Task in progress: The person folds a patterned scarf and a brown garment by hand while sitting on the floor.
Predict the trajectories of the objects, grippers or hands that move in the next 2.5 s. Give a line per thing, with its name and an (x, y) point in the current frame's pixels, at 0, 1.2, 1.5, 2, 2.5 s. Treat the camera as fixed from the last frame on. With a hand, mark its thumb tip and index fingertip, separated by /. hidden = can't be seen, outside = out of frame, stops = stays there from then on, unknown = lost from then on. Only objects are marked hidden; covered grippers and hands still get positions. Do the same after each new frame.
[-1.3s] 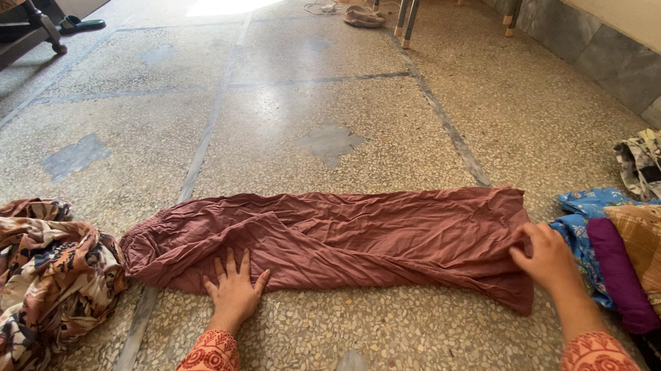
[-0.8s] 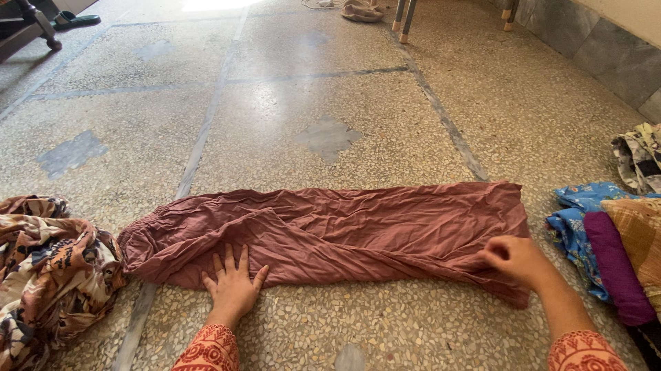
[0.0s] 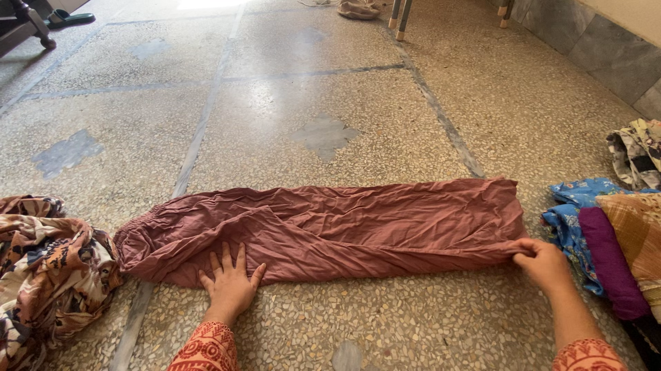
brown garment: (324, 233) (322, 214) (325, 192) (331, 175) (337, 176)
left hand: (264, 265)/(240, 243) (263, 241)/(242, 218) (269, 215)/(247, 195) (274, 193)/(255, 174) (262, 191)/(243, 176)
right hand: (516, 257)/(511, 245) (448, 222)/(489, 212) (446, 201)/(483, 190) (452, 188)/(487, 177) (452, 182)/(497, 172)

